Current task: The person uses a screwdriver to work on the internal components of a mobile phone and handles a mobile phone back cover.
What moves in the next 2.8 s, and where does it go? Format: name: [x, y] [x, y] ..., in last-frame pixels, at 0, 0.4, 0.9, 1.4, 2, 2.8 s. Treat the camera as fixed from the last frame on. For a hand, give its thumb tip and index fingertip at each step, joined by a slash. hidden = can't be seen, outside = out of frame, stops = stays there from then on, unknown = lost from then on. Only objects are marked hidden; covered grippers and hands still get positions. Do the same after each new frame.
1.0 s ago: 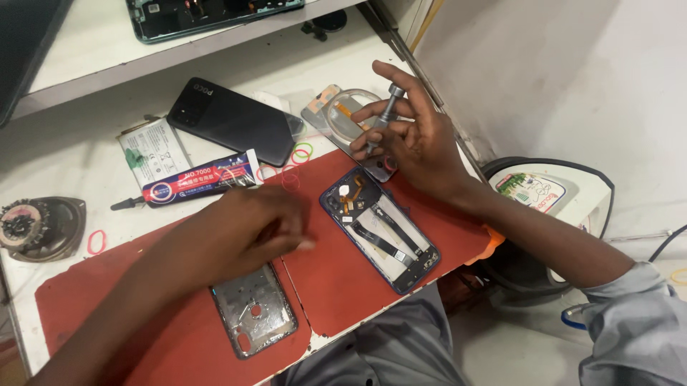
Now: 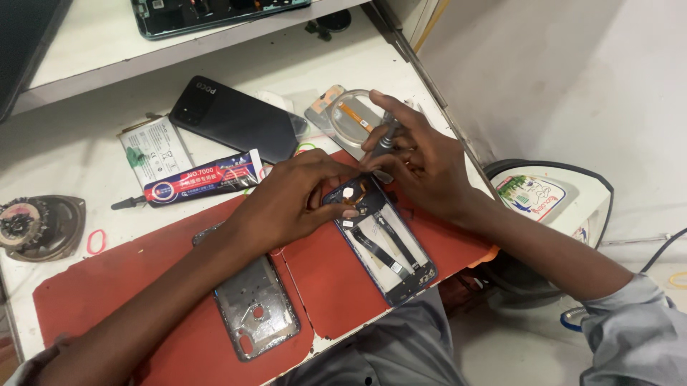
small silver screwdriver: [383, 143] [382, 151] [383, 161] [390, 150] [394, 157] [390, 163]
opened blue phone with exposed ribbon cables: [380, 238] [371, 248] [368, 250] [371, 246] [367, 252] [364, 253]
left hand: [352, 219]/[354, 177] [349, 218]/[353, 183] [357, 232]/[358, 187] [362, 232]/[361, 181] [359, 234]/[363, 185] [357, 237]/[359, 188]
right hand: [374, 157]/[379, 93] [375, 163]/[370, 107] [378, 184]/[371, 137] [392, 158]/[380, 120] [410, 154]/[383, 118] [406, 164]/[380, 133]

